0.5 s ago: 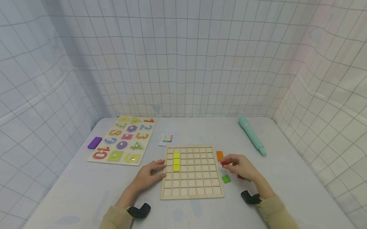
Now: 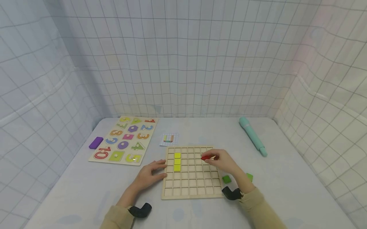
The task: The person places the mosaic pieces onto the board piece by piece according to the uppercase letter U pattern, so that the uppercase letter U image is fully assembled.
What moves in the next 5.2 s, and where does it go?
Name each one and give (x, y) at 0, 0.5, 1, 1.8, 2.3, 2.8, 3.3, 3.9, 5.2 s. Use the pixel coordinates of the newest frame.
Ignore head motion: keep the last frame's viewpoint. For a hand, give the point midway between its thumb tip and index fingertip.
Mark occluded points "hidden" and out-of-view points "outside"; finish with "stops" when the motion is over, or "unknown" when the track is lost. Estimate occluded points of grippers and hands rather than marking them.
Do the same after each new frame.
red quarter-circle tile: (205, 157) (184, 162) (179, 168) (177, 171) (177, 173) stops
right hand: (197, 158) (179, 162) (173, 169) (170, 173) (170, 175) (171, 174) (172, 171) (188, 158) (219, 170)

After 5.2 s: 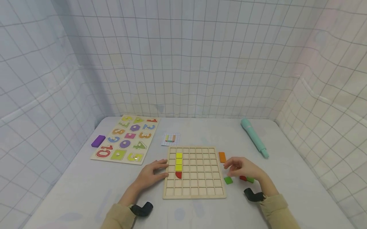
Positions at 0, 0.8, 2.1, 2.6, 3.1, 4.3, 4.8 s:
green square tile: (228, 180) (228, 180) (228, 180) (228, 180) (228, 179) (227, 174) (223, 172)
right hand: (220, 170) (222, 176) (222, 180) (222, 180) (221, 179) (221, 175) (218, 173)

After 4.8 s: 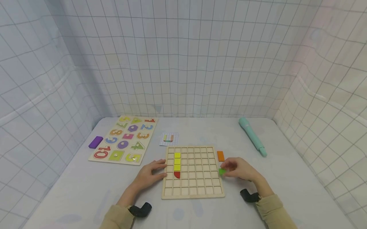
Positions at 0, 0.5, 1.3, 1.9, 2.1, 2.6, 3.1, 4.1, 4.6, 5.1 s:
green square tile: (222, 171) (209, 169) (187, 168) (185, 172) stops
right hand: (216, 172) (203, 169) (180, 169) (178, 172) (178, 173) (177, 174) (182, 168) (224, 155) (233, 158) (234, 162)

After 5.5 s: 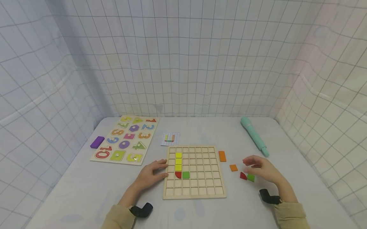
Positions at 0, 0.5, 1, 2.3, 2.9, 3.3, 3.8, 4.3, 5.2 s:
green square tile: (251, 177) (251, 177) (252, 180) (250, 176) (249, 173) (245, 169) (229, 164) (207, 163) (193, 173)
right hand: (238, 166) (239, 169) (240, 172) (241, 174) (241, 173) (236, 169) (221, 164) (199, 163) (185, 173)

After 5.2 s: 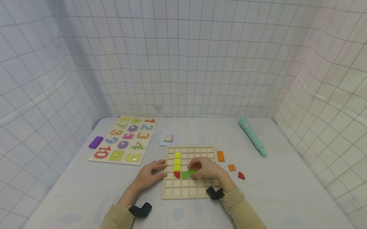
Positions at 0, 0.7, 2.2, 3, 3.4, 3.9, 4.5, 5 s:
right hand: (184, 173) (184, 174) (206, 162) (226, 162) (229, 168) (230, 169) (231, 171) (231, 171)

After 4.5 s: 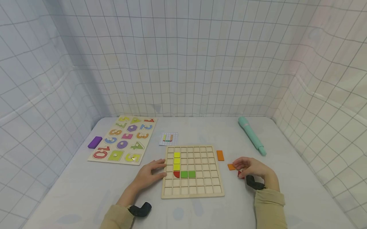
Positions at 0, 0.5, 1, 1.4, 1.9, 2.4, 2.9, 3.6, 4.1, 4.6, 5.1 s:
red quarter-circle tile: (240, 174) (240, 173) (239, 171) (239, 169) (239, 169) (239, 169) (238, 169) (220, 160) (206, 165) (200, 171) (199, 172)
right hand: (230, 170) (230, 171) (231, 169) (232, 169) (232, 168) (232, 168) (230, 168) (217, 158) (203, 162) (197, 168) (196, 170)

